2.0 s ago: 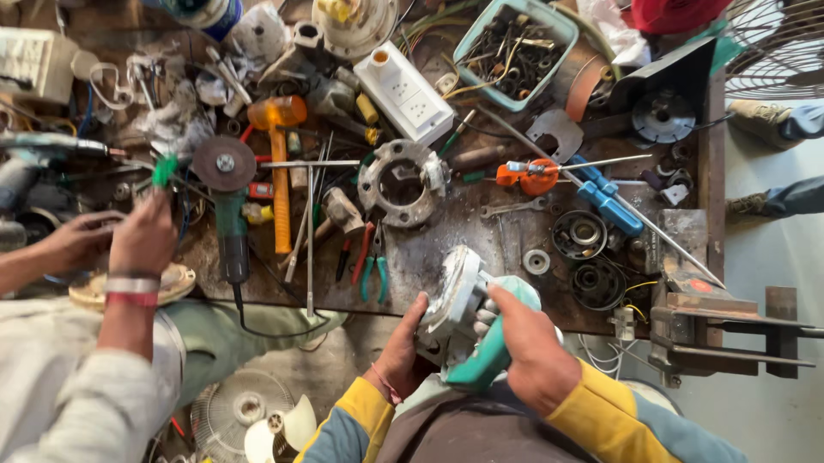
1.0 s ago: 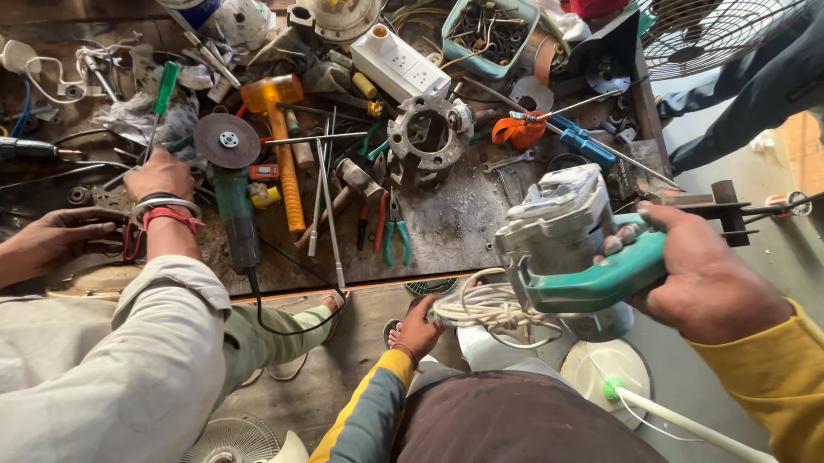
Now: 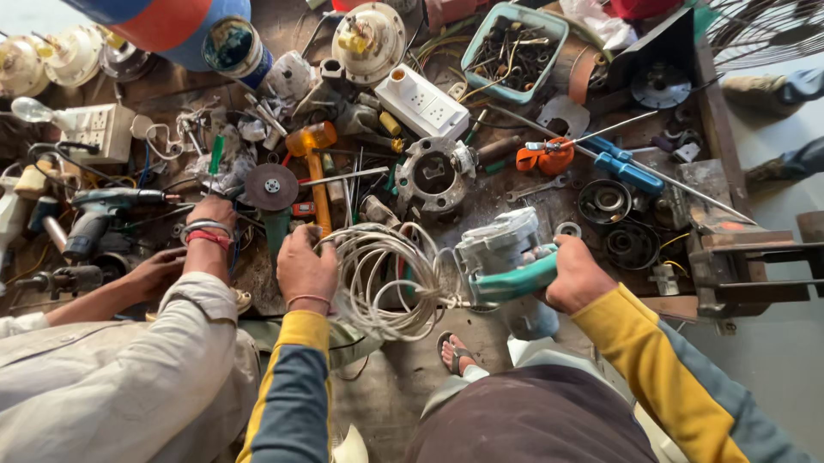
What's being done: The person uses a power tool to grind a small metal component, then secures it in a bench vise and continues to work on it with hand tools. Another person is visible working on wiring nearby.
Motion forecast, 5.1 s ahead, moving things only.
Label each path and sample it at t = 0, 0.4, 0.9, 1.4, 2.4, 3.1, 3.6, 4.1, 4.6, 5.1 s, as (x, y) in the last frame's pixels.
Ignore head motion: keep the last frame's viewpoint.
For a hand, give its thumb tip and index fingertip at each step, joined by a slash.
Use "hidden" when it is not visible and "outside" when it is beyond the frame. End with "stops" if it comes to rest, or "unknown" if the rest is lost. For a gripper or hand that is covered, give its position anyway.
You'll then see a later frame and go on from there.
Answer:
coiled white power cord: (384, 280) (390, 285) (393, 296) (391, 279) (405, 266) (406, 268) (406, 266) (409, 270) stops
left hand: (329, 237)/(317, 229) (454, 305)/(441, 287) (437, 286)/(445, 269) (449, 284)/(450, 279) (472, 280)/(454, 273) (476, 271)/(468, 273) (457, 272)/(454, 280) (448, 271)/(440, 274) (445, 254)/(441, 248) (444, 260)/(447, 246)
right hand: (559, 238)/(545, 250) (555, 229)/(543, 237) (556, 222)/(542, 234) (556, 220)/(542, 230) (567, 216)/(553, 225) (566, 212)/(550, 223) stops

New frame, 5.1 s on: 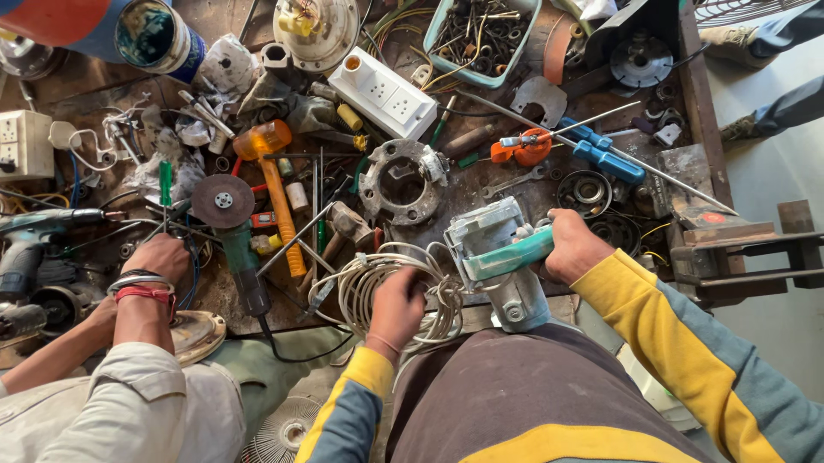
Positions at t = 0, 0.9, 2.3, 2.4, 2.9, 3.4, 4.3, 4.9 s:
left hand: (426, 281)/(428, 265) (447, 283)/(442, 277) (434, 291)/(422, 286) (445, 304)/(435, 291) (440, 302)/(434, 308) (420, 269)/(413, 265) (429, 286)/(417, 282) (417, 291)/(413, 273)

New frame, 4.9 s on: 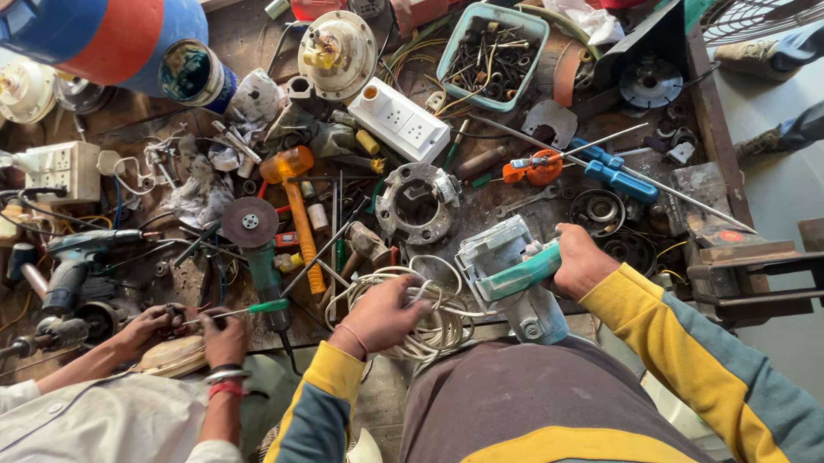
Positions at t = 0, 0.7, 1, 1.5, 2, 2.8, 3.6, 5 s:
teal and grey electric cutter: (512, 277) (512, 278) (509, 279) (512, 281) (514, 281) (529, 287) (503, 311) (460, 301)
coiled white power cord: (406, 313) (404, 303) (403, 304) (403, 314) (421, 331) (382, 320) (357, 315) (333, 335)
left hand: (428, 305)/(425, 287) (411, 294)/(401, 287) (443, 307)/(427, 291) (439, 296)/(431, 299) (375, 328)/(406, 311) (268, 127)/(269, 133) (311, 102)/(309, 103) (376, 264)/(379, 261)
right hand: (561, 223)/(542, 240) (562, 228)/(546, 242) (562, 229)/(546, 244) (563, 230)/(548, 245) (563, 230)/(551, 244) (588, 252)/(568, 260) (571, 295)/(548, 300) (407, 262)/(404, 259)

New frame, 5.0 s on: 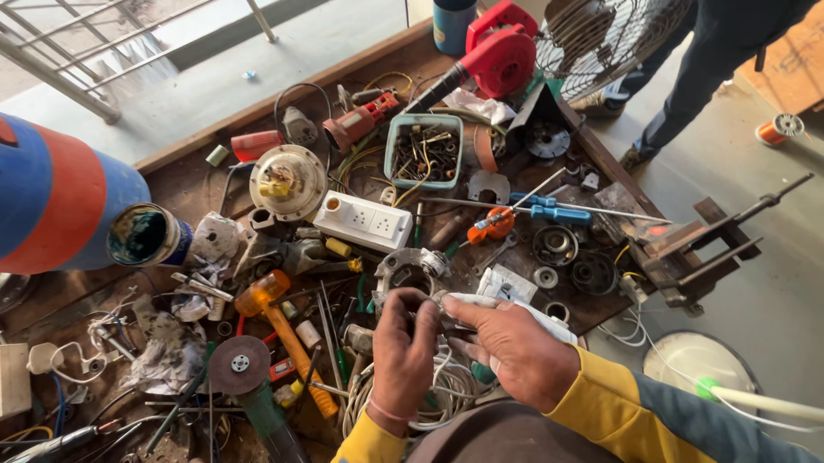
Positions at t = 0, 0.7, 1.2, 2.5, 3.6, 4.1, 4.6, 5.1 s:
coiled white power cord: (418, 392) (403, 402) (412, 402) (425, 391) (452, 377) (445, 370) stops
left hand: (439, 307)/(438, 305) (437, 310)/(440, 312) (433, 310)/(441, 308) (441, 309)/(452, 306) (464, 349)/(457, 325) (470, 310)/(475, 316) (468, 334)/(465, 329) (458, 342)/(464, 335)
right hand: (455, 302)/(447, 303) (461, 318)/(455, 318) (471, 311)/(468, 315) (476, 320)/(476, 327) (482, 330)/(493, 345) (479, 337)/(480, 341) (487, 336)/(488, 346) (482, 318)/(484, 327)

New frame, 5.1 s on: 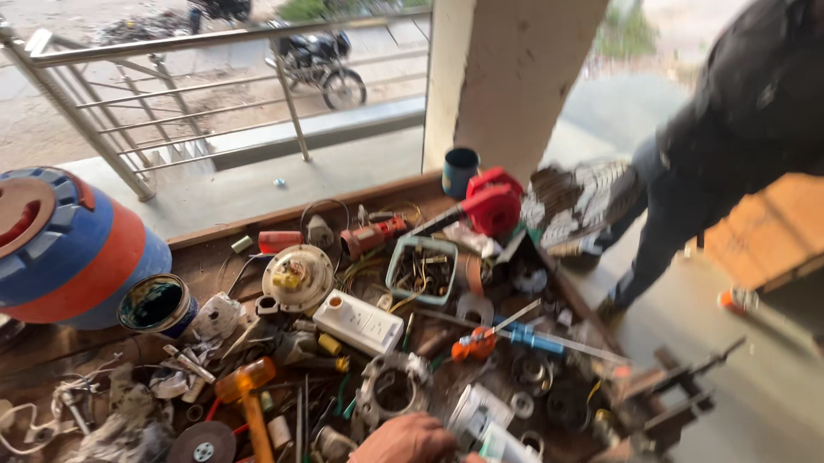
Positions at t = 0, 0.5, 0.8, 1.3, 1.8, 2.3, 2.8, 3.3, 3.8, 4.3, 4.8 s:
left hand: (442, 450)/(448, 444) (446, 438)/(451, 434) (446, 417)/(451, 395) (450, 425)/(442, 408) (436, 415)/(433, 399) (441, 399)/(437, 392) (434, 390)/(435, 385) (442, 397)/(441, 395) (437, 395)/(435, 380) (437, 392)/(437, 383) (431, 393)/(429, 375)

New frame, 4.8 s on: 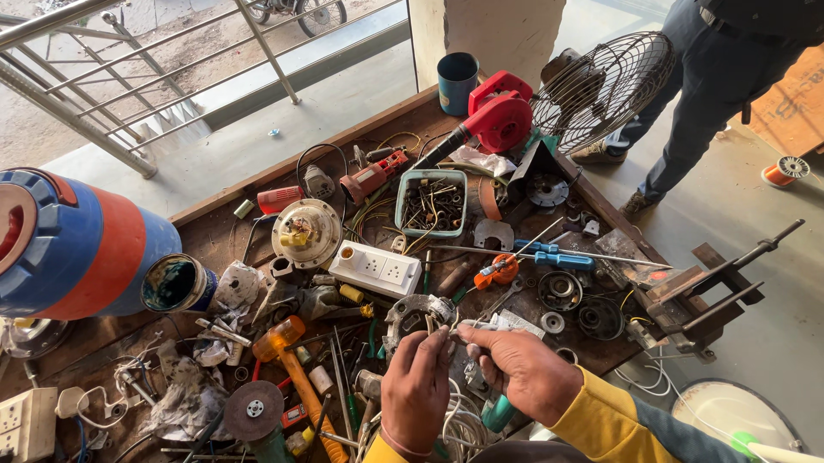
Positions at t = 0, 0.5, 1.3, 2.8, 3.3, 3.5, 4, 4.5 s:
teal and grey electric cutter: (512, 341) (520, 371) (519, 372) (518, 368) stops
coiled white power cord: (431, 427) (420, 427) (408, 440) (407, 422) (409, 422) (409, 420) (409, 418) (414, 416)
left hand: (446, 345)/(442, 328) (331, 260)/(329, 260) (251, 286)/(250, 283) (353, 263)/(354, 259) (352, 265)/(358, 259) (352, 264)/(360, 256) (361, 262)/(365, 260) (370, 263)/(368, 240)
right hand: (467, 327)/(465, 334) (563, 363)/(554, 367) (505, 382)/(507, 391) (509, 381)/(528, 402) (511, 381)/(527, 401) (512, 381)/(526, 401) stops

